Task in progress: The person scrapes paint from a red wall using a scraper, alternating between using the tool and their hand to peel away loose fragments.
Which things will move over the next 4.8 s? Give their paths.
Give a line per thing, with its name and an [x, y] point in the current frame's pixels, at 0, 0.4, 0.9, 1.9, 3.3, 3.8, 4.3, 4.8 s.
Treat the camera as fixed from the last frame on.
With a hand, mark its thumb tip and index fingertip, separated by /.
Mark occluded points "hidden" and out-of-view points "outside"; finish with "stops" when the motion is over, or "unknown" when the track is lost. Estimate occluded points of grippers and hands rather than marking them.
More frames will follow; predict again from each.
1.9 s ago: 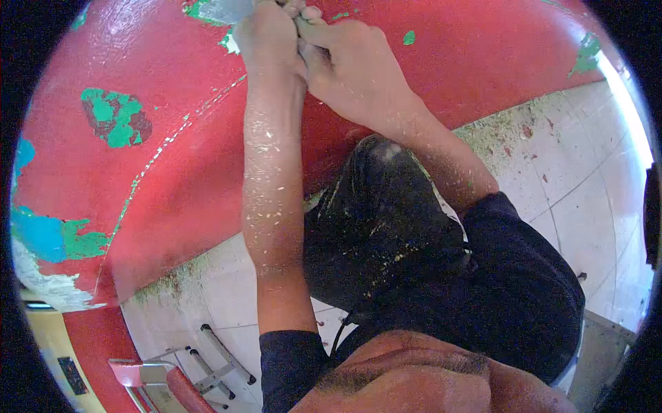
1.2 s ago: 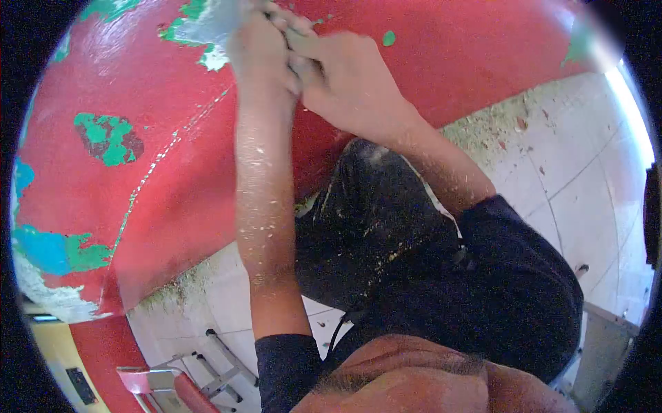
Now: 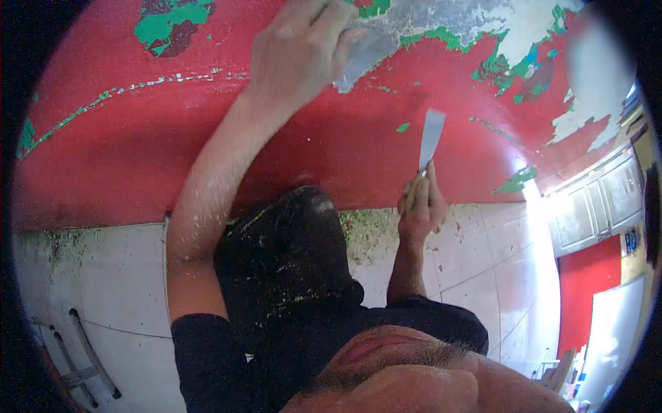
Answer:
metal paint scraper with wooden handle: [425, 163] [398, 174] [374, 188] [355, 201] [393, 192] [403, 171] [383, 83] [375, 90]
left hand: [361, 21]/[351, 13] outside [344, 67]/[352, 24] [343, 1]/outside [371, 7]/outside [381, 45]/[359, 65] [356, 38]/[388, 51] [344, 34]/[365, 56]
right hand: [424, 179]/[428, 160] [398, 187]/[401, 171] [378, 201]/[378, 184] [359, 216]/[359, 197] [394, 206]/[397, 189] [404, 187]/[405, 164] [388, 105]/[390, 82] [366, 116]/[367, 108]

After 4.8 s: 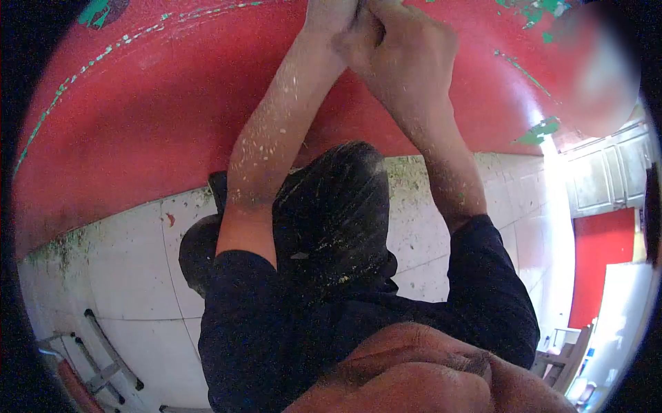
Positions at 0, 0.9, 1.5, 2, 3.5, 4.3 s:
metal paint scraper with wooden handle: outside [354, 14] hidden hidden [337, 17] outside
right hand: [365, 28]/[365, 18] [361, 34]/[358, 18] [355, 16]/outside [346, 32]/[339, 17] [336, 33]/[331, 19] [351, 14]/[352, 16]

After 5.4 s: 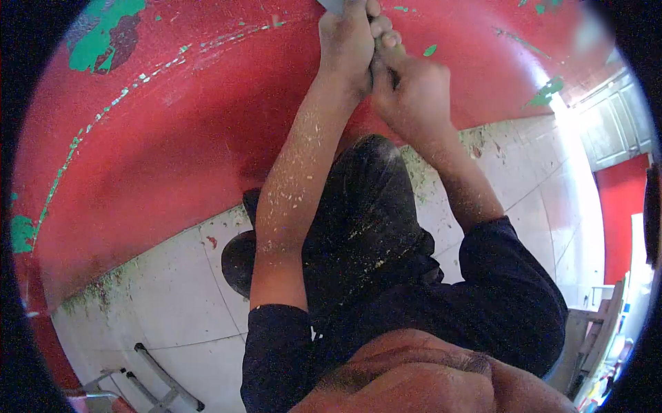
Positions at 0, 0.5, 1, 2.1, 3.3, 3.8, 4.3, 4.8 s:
metal paint scraper with wooden handle: [364, 33] [367, 29] [372, 16] outside outside outside [448, 69] [353, 169]
left hand: outside/[372, 14] outside/[374, 11] outside outside outside outside unknown
right hand: [371, 56]/[369, 50] [374, 53]/[370, 43] [382, 41]/[376, 28] [402, 13]/[394, 7] [397, 17]/[394, 11] [393, 11]/[389, 8] [448, 88]/[445, 62] [361, 179]/[354, 164]

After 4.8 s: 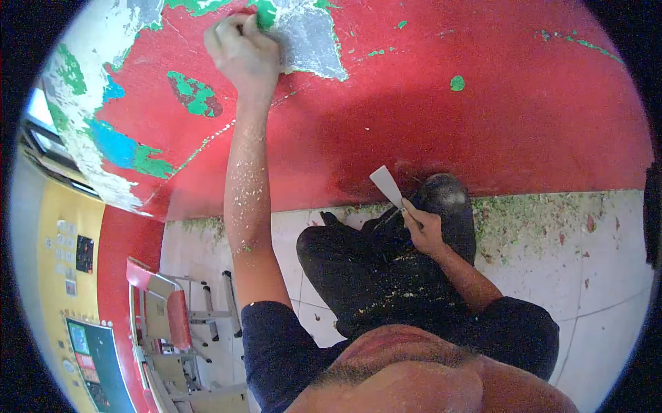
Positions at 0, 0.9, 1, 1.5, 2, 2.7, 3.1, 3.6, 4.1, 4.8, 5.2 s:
metal paint scraper with wooden handle: [399, 203] [402, 207] [401, 210] [396, 209] [411, 199] [406, 202] [407, 200] [356, 182] [360, 193] [472, 208] [455, 255]
left hand: [247, 17]/[241, 20] [255, 69]/[250, 75] [258, 76]/[251, 80] [298, 75]/[275, 49] [316, 90]/[287, 59] [353, 135]/[325, 118] [255, 156]/[242, 164] [255, 169]/[257, 150] [238, 189]/[233, 174] [252, 163]/[252, 153] [355, 161]/[356, 153]
right hand: [405, 215]/[403, 199] [409, 220]/[406, 203] [406, 222]/[404, 206] [403, 222]/[399, 204] [413, 215]/[415, 198] [409, 214]/[409, 197] [406, 212]/[413, 193] [356, 193]/[359, 175] [357, 204]/[364, 187] [467, 219]/[482, 208] [458, 264]/[462, 252]

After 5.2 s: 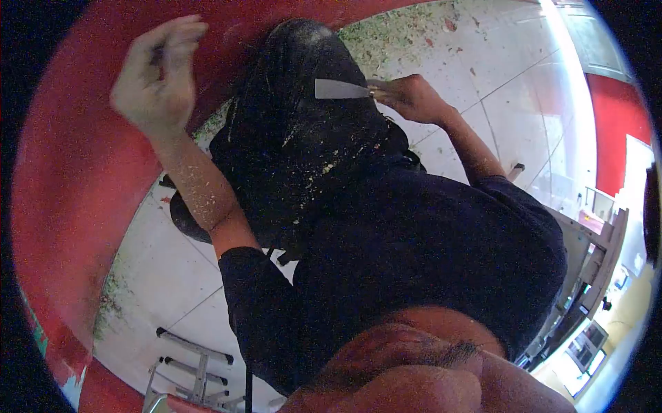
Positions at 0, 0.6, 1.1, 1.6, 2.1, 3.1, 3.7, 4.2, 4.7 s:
metal paint scraper with wooden handle: [364, 92] [350, 11] hidden hidden hidden hidden hidden hidden hidden
left hand: [185, 28]/[179, 19] outside unknown
right hand: [378, 98]/[368, 86] [371, 30]/[348, 7] unknown

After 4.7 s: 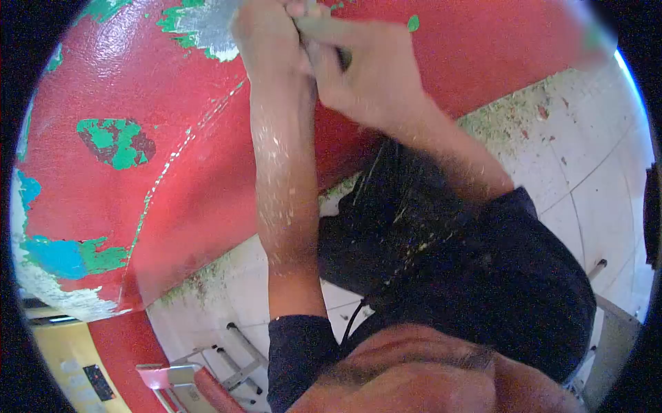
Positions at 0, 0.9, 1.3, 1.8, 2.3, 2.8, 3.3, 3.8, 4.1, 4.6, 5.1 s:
metal paint scraper with wooden handle: hidden [286, 41] hidden hidden hidden [292, 18] [293, 5] outside outside outside hidden
left hand: outside [241, 3]/[283, 2] [215, 1]/outside outside outside outside outside outside outside outside outside
right hand: [309, 43]/[298, 30] [316, 69]/[300, 46] [298, 40]/[292, 7] [290, 29]/[285, 3] [321, 37]/[311, 5] [311, 36]/[302, 6] [313, 34]/[304, 8] [317, 17]/outside outside [339, 3]/outside [326, 18]/outside

